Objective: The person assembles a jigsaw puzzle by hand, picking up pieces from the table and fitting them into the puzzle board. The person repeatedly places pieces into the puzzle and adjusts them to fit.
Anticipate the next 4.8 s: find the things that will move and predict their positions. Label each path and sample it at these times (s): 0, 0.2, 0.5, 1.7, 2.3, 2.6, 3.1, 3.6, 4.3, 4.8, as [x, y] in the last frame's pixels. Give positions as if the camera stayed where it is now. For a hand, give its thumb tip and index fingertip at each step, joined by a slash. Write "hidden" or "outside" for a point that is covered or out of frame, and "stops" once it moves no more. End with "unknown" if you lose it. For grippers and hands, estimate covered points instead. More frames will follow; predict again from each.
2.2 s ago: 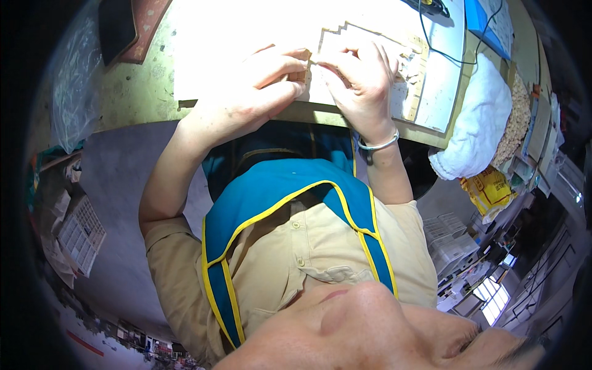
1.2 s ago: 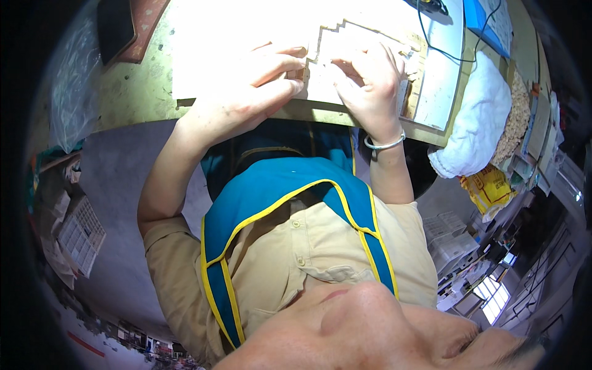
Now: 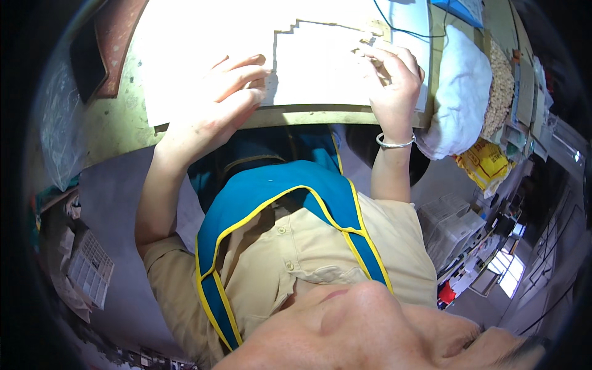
small pale wooden puzzle piece: hidden [354, 49] [346, 56] [300, 77] [305, 74] [301, 76] [273, 75] [276, 74] hidden hidden
small pale wooden puzzle piece: hidden hidden hidden hidden hidden hidden hidden hidden [357, 58] [275, 85]
right hand: [359, 63]/[364, 52] [354, 55]/[355, 45] [342, 62]/[341, 54] [312, 80]/[315, 70] [301, 84]/[305, 71] [297, 85]/[301, 73] [278, 83]/[286, 76] [275, 84]/[277, 76] [353, 69]/[359, 62] [278, 92]/[279, 86]

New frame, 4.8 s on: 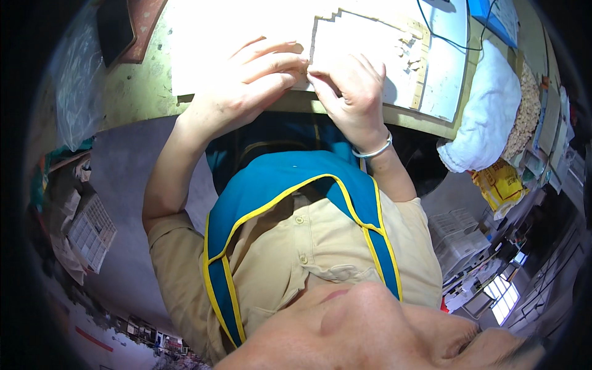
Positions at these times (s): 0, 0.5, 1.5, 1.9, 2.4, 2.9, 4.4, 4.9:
small pale wooden puzzle piece: hidden hidden [404, 66] [358, 80] [307, 81] [309, 80] [308, 76] [306, 74]
left hand: [281, 84]/[292, 76] [283, 83]/[295, 74] [278, 82]/[304, 69] [281, 80]/[308, 70] [282, 86]/[293, 73] [285, 84]/[293, 74] [286, 83]/[292, 75] [284, 84]/[303, 73]
right hand: [310, 79]/[312, 72] [308, 76]/[312, 70] [399, 73]/[407, 67] [353, 85]/[359, 77] [310, 90]/[314, 82] [311, 87]/[318, 83] [312, 86]/[317, 81] [309, 82]/[312, 76]

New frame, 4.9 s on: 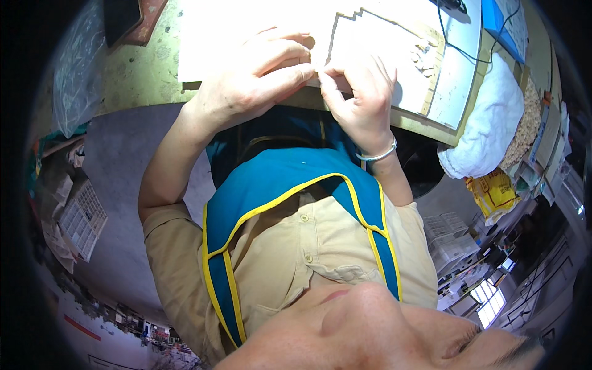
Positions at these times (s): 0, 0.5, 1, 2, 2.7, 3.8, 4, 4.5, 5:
small pale wooden puzzle piece: hidden hidden [409, 76] [328, 81] [335, 77] [320, 79] [319, 78] stops
left hand: [296, 78]/[318, 69] [289, 73]/[319, 66] [288, 74]/[317, 68] [294, 75]/[323, 71] [298, 77]/[320, 65] [300, 80]/[318, 61] [296, 81]/[312, 50] [301, 79]/[307, 38] [301, 77]/[315, 50]
right hand: [321, 78]/[326, 72] [414, 76]/[426, 72] [403, 85]/[409, 81] [331, 88]/[333, 78] [336, 86]/[342, 78] [320, 84]/[326, 81] [320, 83]/[326, 80] [319, 84]/[324, 79] [317, 87]/[321, 79]

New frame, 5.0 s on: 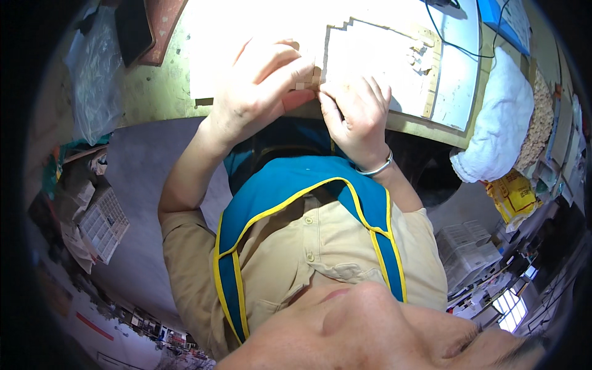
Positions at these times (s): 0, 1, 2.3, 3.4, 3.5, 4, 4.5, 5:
left hand: [303, 90]/[312, 63] [304, 91]/[318, 81] stops
right hand: [320, 98]/[323, 90] [341, 80]/[332, 50] [331, 46]/[326, 36] [337, 34]/[340, 23] [337, 31]/[342, 22] [352, 30]/[353, 21] [353, 40]/[351, 28] [365, 36]/[358, 24]

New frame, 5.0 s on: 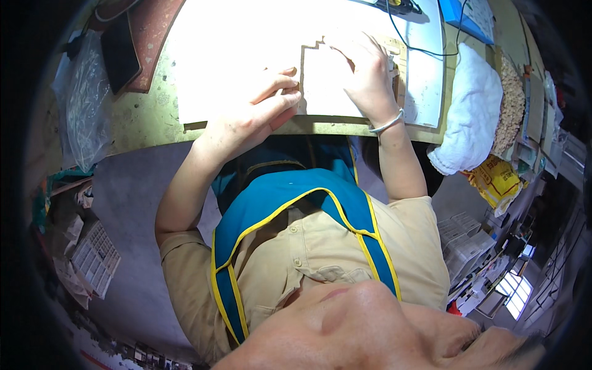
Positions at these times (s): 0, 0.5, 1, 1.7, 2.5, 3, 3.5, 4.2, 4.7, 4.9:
small pale wooden puzzle piece: hidden hidden [382, 62] [335, 51] [320, 43] [321, 43] [316, 42] [316, 42] [316, 42] hidden
small pale wooden puzzle piece: hidden hidden hidden hidden hidden hidden [391, 73] [316, 58] [310, 62] [308, 55]
right hand: [335, 52]/[328, 42] [378, 55]/[374, 45] [376, 76]/[382, 62] [332, 58]/[338, 53] [324, 51]/[328, 45] [324, 49]/[328, 44] [395, 81]/[397, 70] [318, 68]/[323, 57] [321, 68]/[317, 57] [322, 60]/[316, 49]

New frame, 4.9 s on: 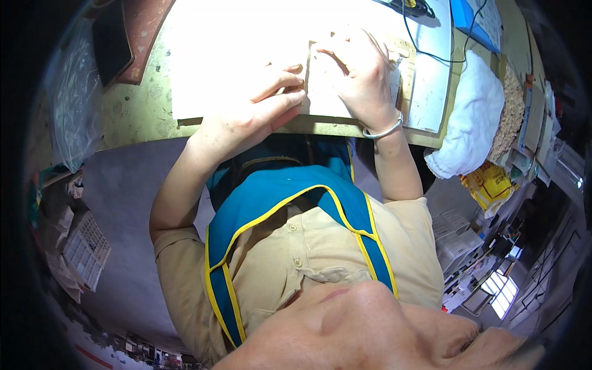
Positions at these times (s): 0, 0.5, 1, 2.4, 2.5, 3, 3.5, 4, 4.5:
right hand: [328, 56]/[323, 45] [328, 64]/[319, 52] [327, 61]/[321, 48] [335, 62]/[327, 48] [342, 61]/[337, 48] [334, 62]/[325, 48] [340, 59]/[335, 44] [335, 58]/[323, 44] [340, 58]/[332, 47]

